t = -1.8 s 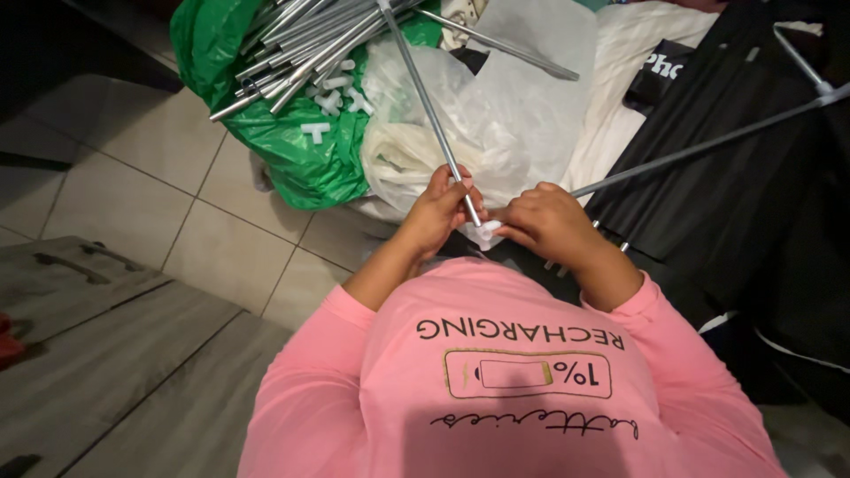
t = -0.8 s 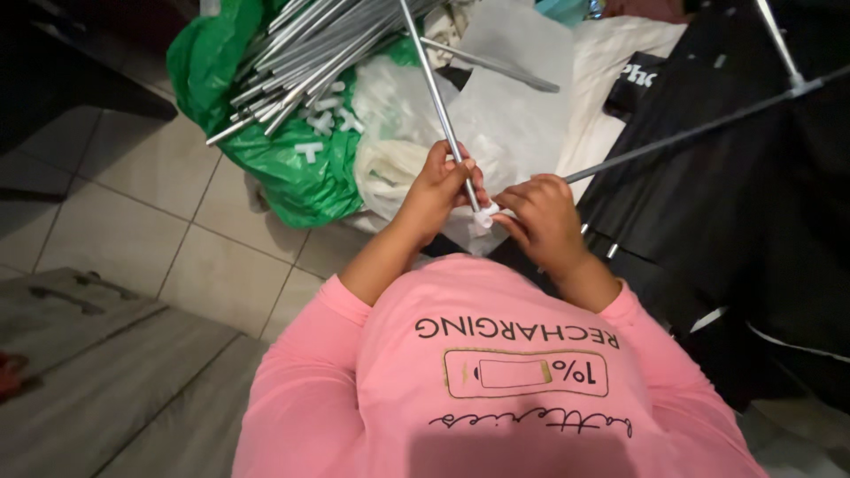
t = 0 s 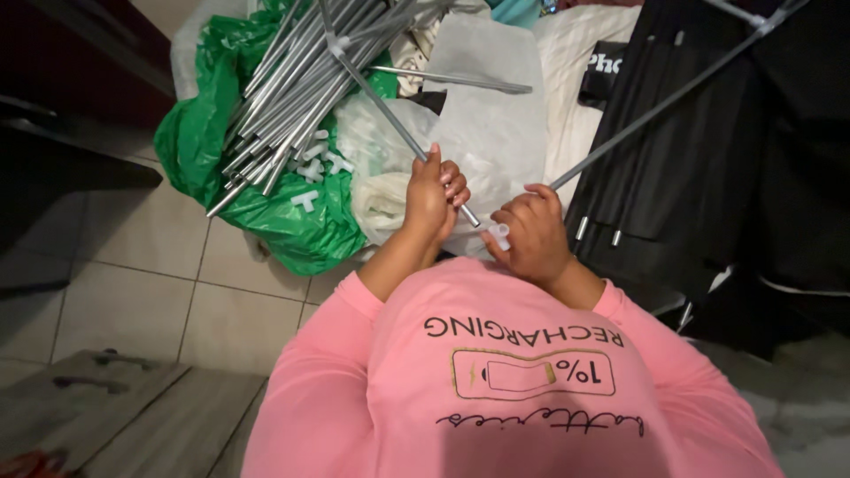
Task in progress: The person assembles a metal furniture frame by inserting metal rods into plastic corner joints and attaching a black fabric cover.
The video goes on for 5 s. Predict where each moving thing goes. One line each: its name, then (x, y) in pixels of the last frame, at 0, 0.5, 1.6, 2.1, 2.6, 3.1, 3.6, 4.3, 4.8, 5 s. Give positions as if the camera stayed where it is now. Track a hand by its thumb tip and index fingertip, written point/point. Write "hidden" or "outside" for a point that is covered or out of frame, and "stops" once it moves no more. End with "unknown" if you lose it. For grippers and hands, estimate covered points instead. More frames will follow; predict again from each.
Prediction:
metal rod frame with white joints: (651, 113) (644, 114) (648, 103) (656, 108) (678, 110) (649, 110) (667, 117) (644, 102) (569, 86) (558, 82)
left hand: (434, 146)/(434, 161) (436, 137)/(446, 149) (454, 146)/(463, 165) (424, 74)/(446, 81) (405, 30)/(431, 54) (398, 24)/(423, 51) (436, 54)/(457, 87) (487, 99)/(495, 111) (385, 102)/(385, 102) (377, 108)/(380, 109)
right hand: (482, 234)/(494, 216) (480, 235)/(488, 213) (488, 234)/(501, 221) (498, 202)/(504, 194) (504, 242)/(542, 208) (531, 207)/(486, 234) (527, 202)/(503, 212) (524, 181)/(502, 192) (465, 196)/(453, 176) (488, 118)/(484, 107)

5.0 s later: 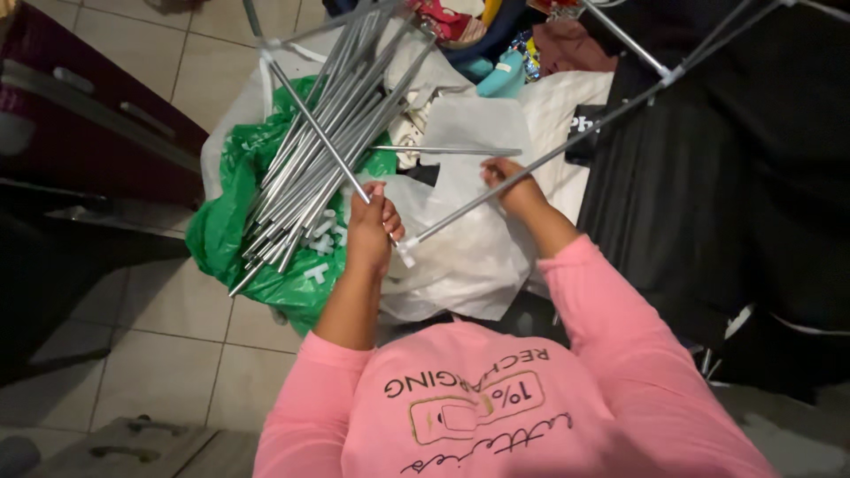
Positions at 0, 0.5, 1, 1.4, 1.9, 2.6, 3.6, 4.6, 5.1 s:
metal rod frame with white joints: (547, 157) (550, 150) (554, 144) (540, 144) (565, 136) (557, 145) (549, 136) (570, 108) (555, 193)
single silver metal rod: (445, 150) (450, 140) (568, 205) (601, 268) (416, 206) (364, 186) (438, 220) (187, 84) (158, 111)
left hand: (377, 187)/(381, 185) (384, 185)/(389, 180) (384, 192)/(383, 179) (368, 182)/(370, 172) (368, 190)/(382, 199) (364, 193)/(384, 204) (369, 191)/(389, 208) (252, 129)/(276, 136) (209, 137)/(245, 127)
right hand: (487, 178)/(482, 168) (479, 162)/(478, 156) (575, 226)/(568, 212) (696, 296)/(697, 271) (499, 163)/(457, 186) (461, 173)/(441, 196) (467, 217)/(451, 232) (502, 140)/(488, 130) (441, 204)/(447, 190)

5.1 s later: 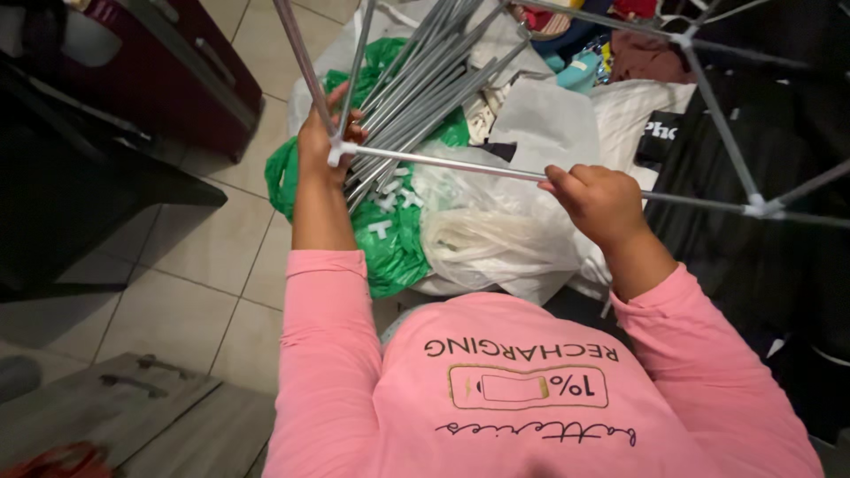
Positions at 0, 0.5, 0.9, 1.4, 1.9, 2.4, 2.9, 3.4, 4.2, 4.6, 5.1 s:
metal rod frame with white joints: (651, 195) (619, 208) (603, 237) (607, 242) (631, 260) (631, 260) (631, 260) (631, 260) (631, 260) (636, 279) (606, 283)
single silver metal rod: (299, 50) (305, 47) (293, 56) (278, 56) (284, 43) (284, 43) (284, 43) hidden hidden hidden hidden
white plastic corner joint: hidden hidden hidden hidden (428, 207) (505, 229) (642, 285) hidden hidden outside outside
white plastic corner joint: hidden hidden hidden hidden hidden hidden outside outside outside outside (815, 418)
left hand: (318, 91)/(347, 89) (370, 191)/(370, 184) (380, 217)/(377, 202) (377, 209)/(378, 202) (413, 202)/(424, 189) (498, 214)/(502, 209) (612, 266)/(619, 255) outside outside outside (847, 436)/outside
right hand: (539, 187)/(549, 173) (491, 170)/(501, 158) (466, 190)/(470, 166) (464, 203)/(473, 171) (452, 236)/(454, 201) (507, 249)/(511, 212) (625, 286)/(663, 257) (684, 333)/(693, 300) outside outside outside/(844, 427)

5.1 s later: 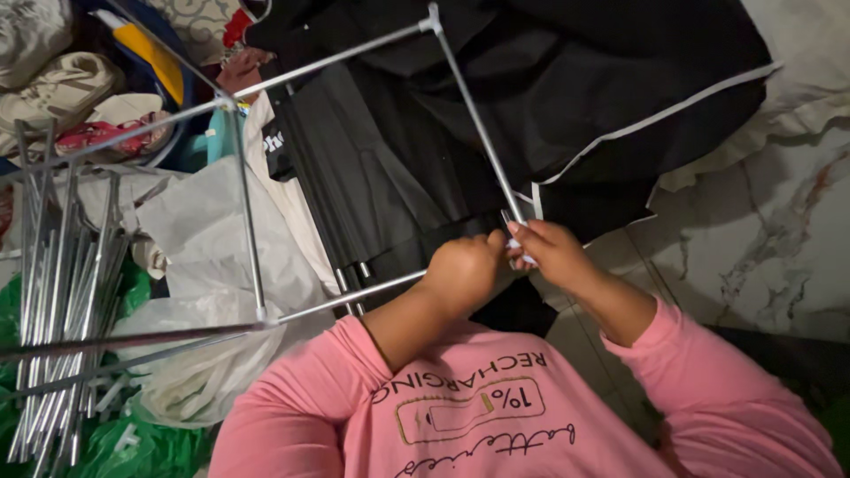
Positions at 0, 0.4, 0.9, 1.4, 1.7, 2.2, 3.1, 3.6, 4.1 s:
metal rod frame with white joints: (264, 320) (262, 320) (218, 286) (233, 234) (220, 236) (202, 252) (202, 249) (216, 247) (218, 226)
white plastic corner joint: (526, 259) (527, 264) (522, 266) (470, 260) (459, 273) (442, 302) (423, 319) (421, 335) (421, 342)
white plastic corner joint: (514, 240) (516, 247) (519, 249) (472, 243) (454, 252) (433, 280) (420, 283) (419, 301) (420, 301)
left hand: (495, 259)/(493, 248) (508, 269)/(491, 256) (502, 263)/(493, 255) (452, 255)/(449, 249) (438, 265)/(426, 259) (381, 280)/(380, 290) (337, 278)/(355, 278) (343, 279)/(361, 288) (342, 274)/(360, 285)
right hand: (515, 227)/(506, 244) (519, 235)/(512, 251) (521, 232)/(503, 240) (474, 231)/(464, 245) (458, 244)/(449, 258) (434, 273)/(428, 298) (403, 290)/(410, 313) (403, 316)/(402, 325) (403, 317)/(408, 332)

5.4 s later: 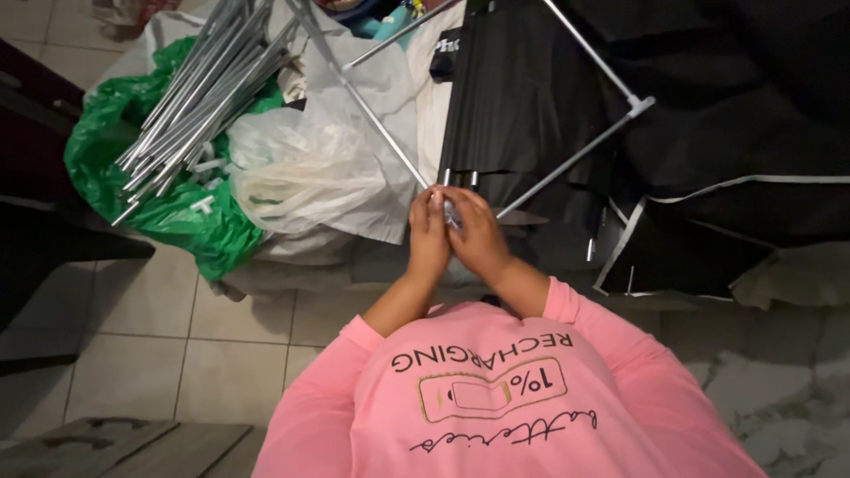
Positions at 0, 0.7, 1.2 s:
metal rod frame with white joints: (343, 74) (363, 76) (361, 61)
white plastic corner joint: (452, 215) (460, 196) (484, 184)
left hand: (437, 201)/(435, 189) (442, 217)/(446, 218) (477, 189)/(480, 211)
right hand: (447, 223)/(443, 191) (461, 201)/(463, 187) (504, 199)/(491, 184)

